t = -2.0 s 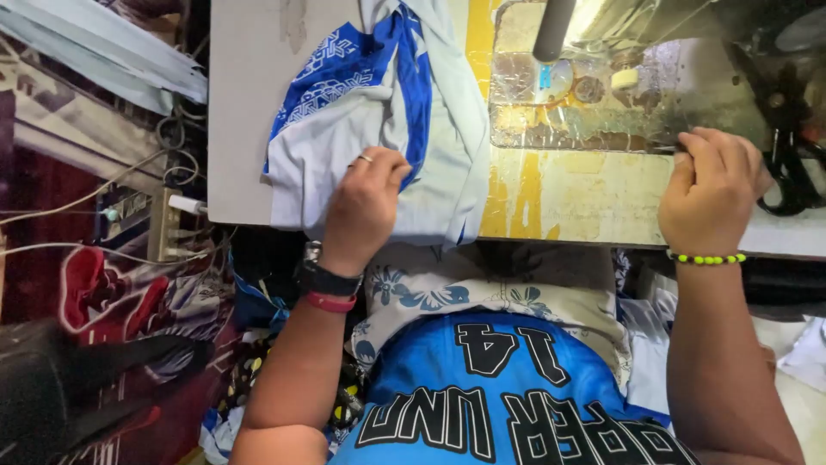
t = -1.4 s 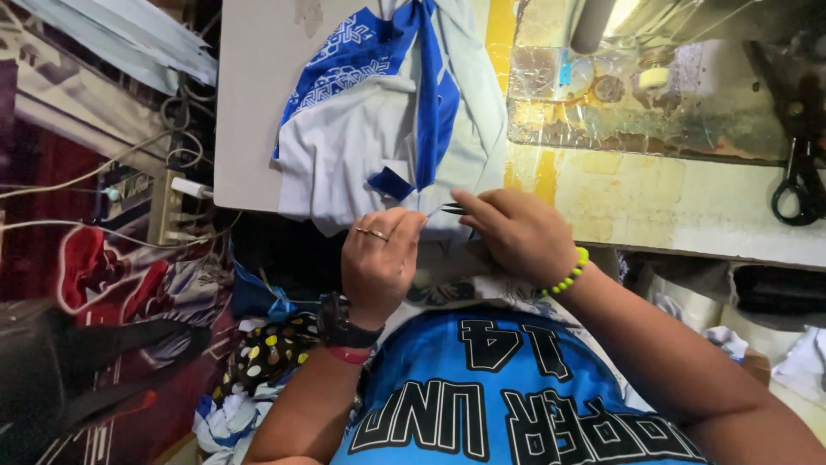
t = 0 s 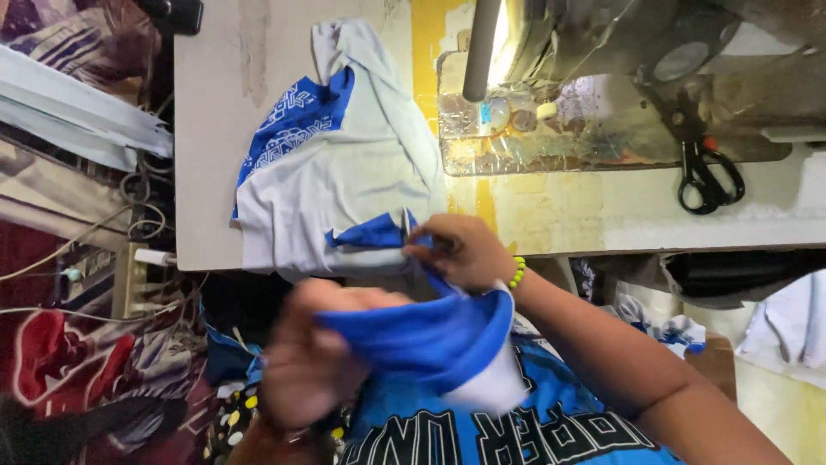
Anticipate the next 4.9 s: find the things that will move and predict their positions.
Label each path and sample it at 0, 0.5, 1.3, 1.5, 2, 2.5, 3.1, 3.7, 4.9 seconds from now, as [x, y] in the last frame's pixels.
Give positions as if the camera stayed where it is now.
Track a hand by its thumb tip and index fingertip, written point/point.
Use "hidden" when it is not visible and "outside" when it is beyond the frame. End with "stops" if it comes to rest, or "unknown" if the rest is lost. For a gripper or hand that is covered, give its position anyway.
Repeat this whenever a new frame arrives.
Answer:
blue and white printed jersey: [336, 168] [336, 168] [336, 168] [336, 168] [336, 168] [336, 168] [339, 161] [340, 180] [452, 253]
white sleeve piece with blue cuff: [426, 338] [326, 338] hidden hidden hidden [566, 254] [664, 126] stops
white sleeve piece with blue cuff: [370, 236] [393, 265] [483, 276] [496, 251] [511, 259] [591, 236] [619, 153] stops
small blue thread snips: [423, 240] [488, 297] [550, 256] [520, 273] [501, 272] [646, 244] [643, 148] stops
left hand: [333, 339]/[356, 328] [220, 297]/[222, 299] [497, 290]/[511, 236] [508, 300]/[519, 221] [514, 311]/[530, 235] [567, 288]/[561, 228] [421, 194]/[421, 207] [413, 231]/[409, 252] [459, 140]/[450, 146]
right hand: [407, 253]/[411, 247] [474, 319]/[463, 310] [549, 279]/[532, 255] [544, 278]/[522, 286] [531, 279]/[541, 304] [605, 240]/[613, 233] [548, 183]/[548, 172] [418, 244]/[425, 243] [620, 317]/[624, 319]

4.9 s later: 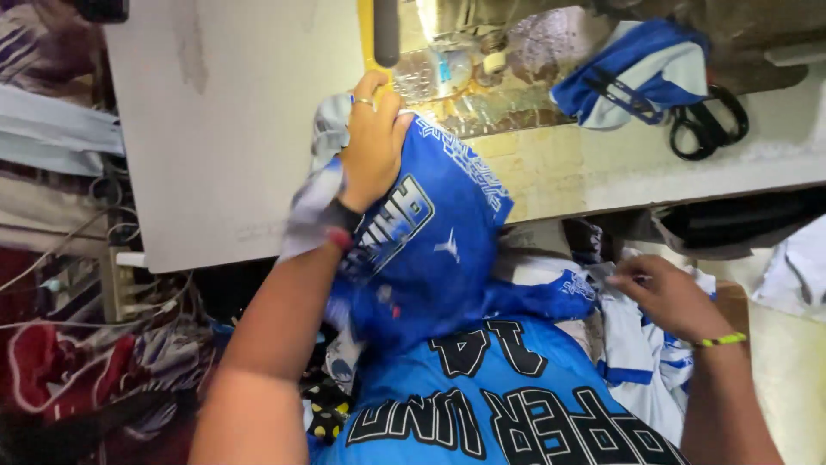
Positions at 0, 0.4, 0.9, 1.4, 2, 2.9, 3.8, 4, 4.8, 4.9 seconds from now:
blue and white printed jersey: [419, 232] [325, 148] [364, 146] [375, 158] stops
white sleeve piece with blue cuff: [641, 67] [641, 67] [641, 67] [645, 62] [613, 115] [404, 195] [434, 136] [431, 138] [392, 180] [391, 191]
small blue thread snips: [622, 96] [622, 96] [622, 96] [621, 94] [693, 120] [626, 71] stops
left hand: [405, 110]/[397, 119] [430, 131]/[423, 126] [468, 91]/[416, 48] [597, 95]/[582, 83] [532, 144]/[530, 144] [333, 213]/[336, 179] [300, 112]/[316, 113] [306, 92]/[327, 83] [342, 119]/[353, 110] [358, 136]/[370, 124]
right hand: [608, 281]/[614, 281] [485, 256]/[503, 244] [593, 217]/[595, 207] [626, 113]/[643, 99] [699, 144]/[713, 142] [549, 135]/[555, 136] [572, 158]/[587, 145] [530, 259]/[527, 244] [454, 317]/[419, 241] [448, 313]/[414, 221]

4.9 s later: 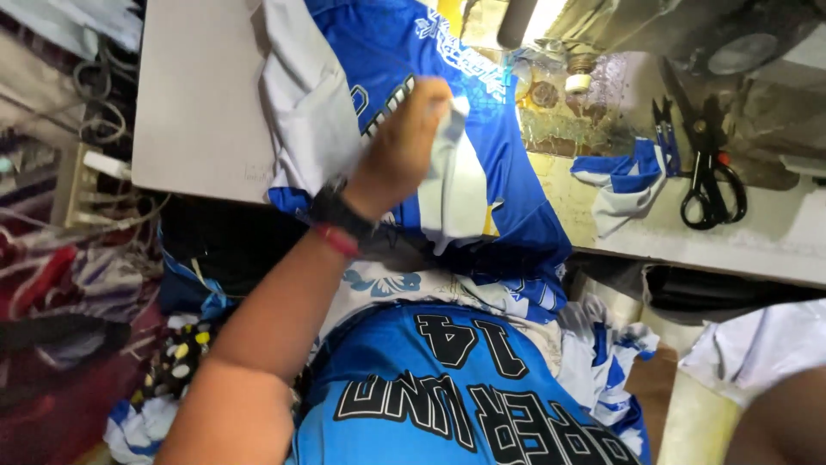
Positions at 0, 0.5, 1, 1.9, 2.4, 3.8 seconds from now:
white sleeve piece with blue cuff: [445, 174] [455, 183] [470, 176] [471, 181] [471, 170] [473, 177]
left hand: [436, 109]/[451, 101] [490, 82]/[490, 77] [496, 96]/[502, 96] [496, 94]/[497, 98] [494, 68]/[494, 68] [519, 96]/[511, 74]
right hand: [487, 306]/[486, 208] [496, 157]/[504, 160] [513, 160]/[506, 152] [513, 158]/[503, 152] [524, 140]/[504, 130] [758, 172]/outside

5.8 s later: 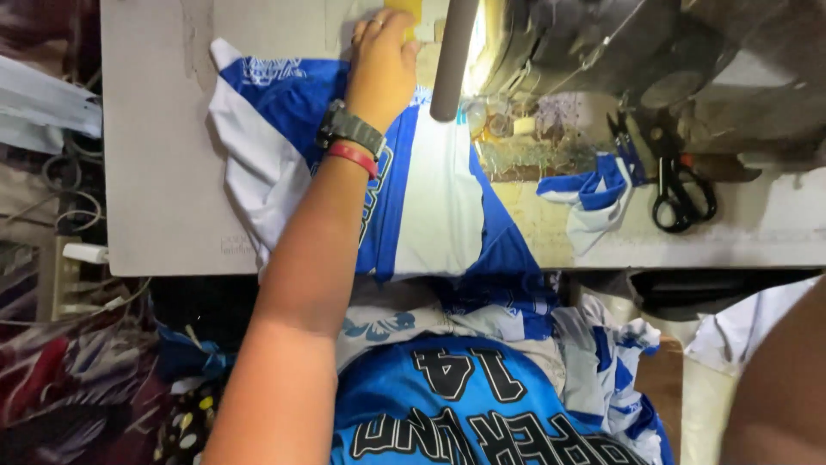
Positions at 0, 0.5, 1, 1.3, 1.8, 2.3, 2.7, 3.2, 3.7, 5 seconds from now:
blue and white printed jersey: [329, 161] [329, 161] [329, 161] [329, 161] [329, 161] [329, 161] [329, 161] [329, 161] [347, 136] [321, 161]
white sleeve piece with blue cuff: [432, 200] [432, 200] [432, 200] [432, 200] [432, 200] [432, 200] [432, 200] [432, 200] [381, 172] [435, 178]
white sleeve piece with blue cuff: [594, 198] [594, 198] [594, 198] [594, 198] [594, 198] [594, 198] [594, 198] [594, 198] [640, 228] [627, 186]
small blue thread snips: [626, 149] [625, 137] [605, 149] [593, 147] [650, 148] hidden hidden hidden [610, 133] hidden
left hand: [410, 45]/[412, 21] [411, 88]/[443, 77] [419, 76]/[439, 66] [436, 70]/[437, 65] [441, 67]/[440, 60] [435, 60]/[440, 55] [428, 56]/[440, 53] [341, 16]/[332, 7] [358, 195]/[347, 142] [457, 239]/[461, 228]

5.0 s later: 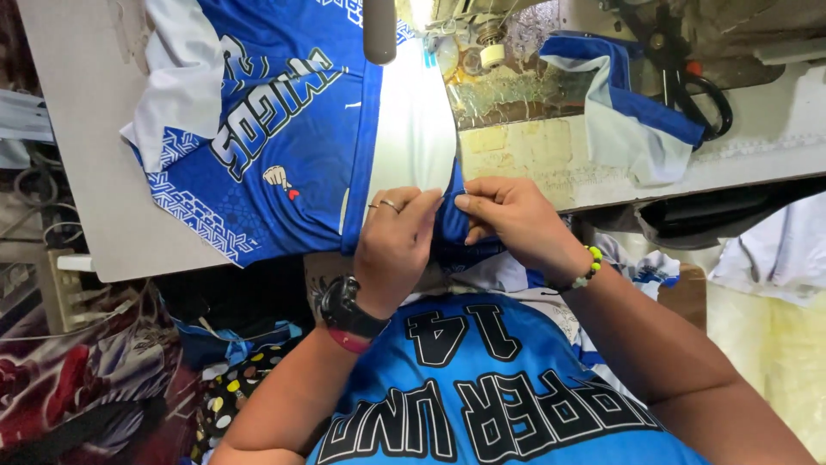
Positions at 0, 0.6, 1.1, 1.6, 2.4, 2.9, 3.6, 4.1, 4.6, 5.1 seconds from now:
blue and white printed jersey: [277, 136] [282, 125] [291, 125] [283, 120] [290, 119] [290, 116] [282, 103] [293, 73] [280, 121] [279, 97]
white sleeve piece with blue cuff: [407, 136] [407, 135] [406, 132] [413, 123] [422, 122] [423, 125] [422, 114] [411, 71] [377, 49] [397, 60]
left hand: [436, 201]/[439, 188] [453, 203]/[451, 195] [451, 191]/[449, 198] [396, 128]/[400, 120] [422, 150]/[441, 132] [430, 165]/[444, 148] [418, 138]/[435, 127] [409, 70]/[417, 47] [306, 130]/[303, 115] [403, 111]/[405, 97]
right hand: [460, 199]/[450, 198] [460, 209]/[438, 197] [465, 175]/[446, 166] [436, 189]/[431, 185] [472, 202]/[461, 200] [472, 211]/[455, 200] [452, 169]/[441, 163] [439, 97]/[426, 93] [433, 95]/[431, 92] [436, 163]/[425, 154]

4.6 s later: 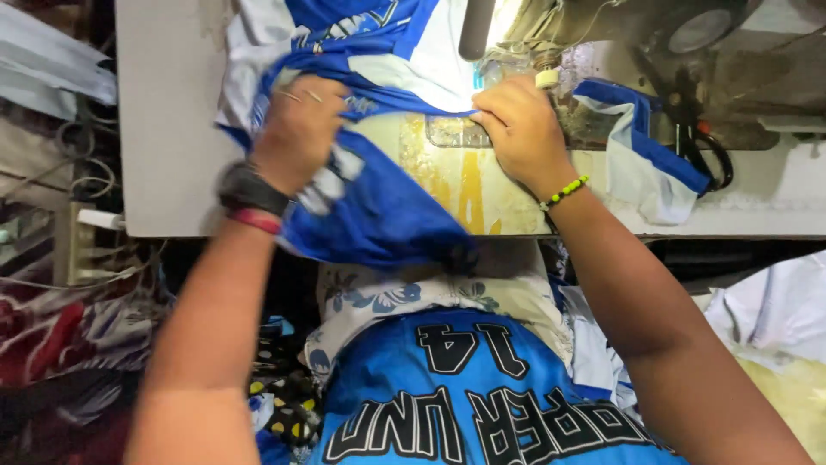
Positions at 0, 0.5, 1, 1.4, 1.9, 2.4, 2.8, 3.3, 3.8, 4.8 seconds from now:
blue and white printed jersey: [336, 116] [341, 95] [354, 96] [351, 94] [348, 89] [349, 97] [346, 90] [348, 91] [351, 107] [357, 104]
white sleeve piece with blue cuff: [426, 71] [449, 82] [458, 90] [456, 83] [453, 80] [457, 71] [458, 65] [446, 93] [447, 109] [459, 123]
left hand: [360, 126]/[360, 113] [443, 126]/[446, 114] [470, 134]/[475, 133] [466, 143]/[474, 138] [467, 142]/[474, 132] [468, 122]/[478, 109] [465, 122]/[476, 102] [420, 150]/[427, 157] [433, 166]/[423, 176] [465, 199]/[472, 198]
right hand: [475, 114]/[472, 112] [470, 172]/[462, 163] [477, 164]/[467, 157] [467, 171]/[464, 161] [456, 176]/[464, 165] [458, 168]/[467, 147] [459, 167]/[466, 142] [479, 182]/[472, 162] [451, 184]/[469, 182] [473, 202]/[467, 192]

